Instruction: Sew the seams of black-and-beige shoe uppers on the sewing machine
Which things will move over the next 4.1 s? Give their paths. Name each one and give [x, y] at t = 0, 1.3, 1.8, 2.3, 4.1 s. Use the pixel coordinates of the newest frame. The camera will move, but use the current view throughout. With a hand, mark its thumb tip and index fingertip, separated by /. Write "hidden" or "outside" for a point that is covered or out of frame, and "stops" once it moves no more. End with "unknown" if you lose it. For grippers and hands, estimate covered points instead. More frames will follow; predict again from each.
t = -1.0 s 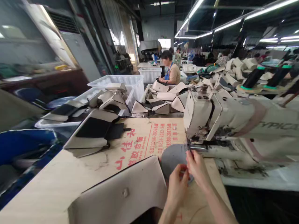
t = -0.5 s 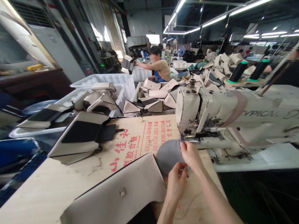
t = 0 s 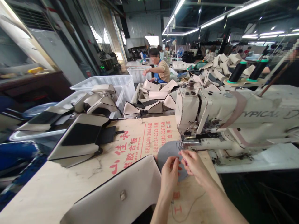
left hand: [178, 159]/[180, 160] [186, 176]/[189, 181] [178, 166]/[179, 169] [183, 170]/[185, 174] [177, 148]/[180, 148]

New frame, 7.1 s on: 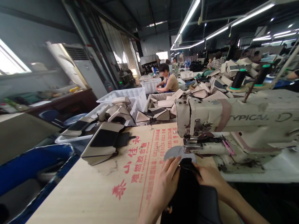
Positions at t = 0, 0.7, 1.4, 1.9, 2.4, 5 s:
black-and-beige shoe upper: [187, 196] [190, 190] [193, 187] [194, 187] [194, 182] [171, 177]
left hand: [177, 170]/[180, 159] [172, 169]/[172, 159] [177, 167]/[182, 160] [183, 164]/[187, 162] [182, 163]/[189, 156] [189, 149]/[180, 151]
right hand: [195, 172]/[189, 165] [195, 166]/[190, 163] [194, 160]/[189, 158] [195, 164]/[193, 166] [193, 162]/[196, 167] [187, 148]/[184, 151]

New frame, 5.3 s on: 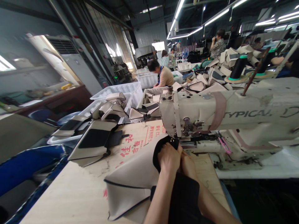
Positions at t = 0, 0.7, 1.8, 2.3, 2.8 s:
black-and-beige shoe upper: [158, 185] [157, 177] [158, 182] stops
right hand: [178, 152]/[174, 152] [176, 146]/[174, 147] [178, 146]/[175, 147] [267, 146]/[272, 137] [285, 158]/[288, 142]

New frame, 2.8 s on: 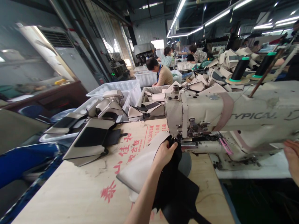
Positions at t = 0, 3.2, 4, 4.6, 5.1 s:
black-and-beige shoe upper: [161, 180] [161, 172] [160, 173] [163, 168] [141, 200]
left hand: [176, 143]/[170, 151] [174, 139]/[172, 142] [174, 140]/[171, 146] [172, 143]/[173, 139] [142, 199]/[137, 196]

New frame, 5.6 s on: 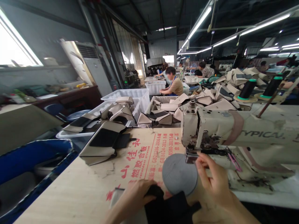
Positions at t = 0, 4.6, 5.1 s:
black-and-beige shoe upper: [161, 208] [158, 223] [166, 220]
right hand: [198, 168]/[195, 156] [173, 212]/[176, 184] [205, 195]/[191, 177]

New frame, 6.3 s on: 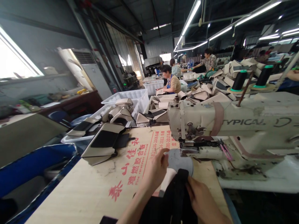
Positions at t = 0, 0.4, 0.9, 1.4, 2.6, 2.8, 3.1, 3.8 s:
black-and-beige shoe upper: [171, 200] [177, 189] [176, 191] [171, 195] [173, 189] [173, 189] [173, 187] [177, 185]
left hand: [168, 155]/[170, 152] [178, 152]/[180, 155] [168, 188]/[173, 172] [181, 166]/[179, 157] [181, 170]/[177, 168] [179, 169]/[176, 163] [177, 167]/[180, 164] [180, 162]/[181, 165]
right hand: [188, 185]/[179, 175] [189, 187]/[182, 173] [190, 185]/[184, 171] [191, 170]/[181, 161] [183, 166]/[184, 170] [182, 168]/[187, 175] [181, 167]/[190, 175] [183, 166]/[183, 162]

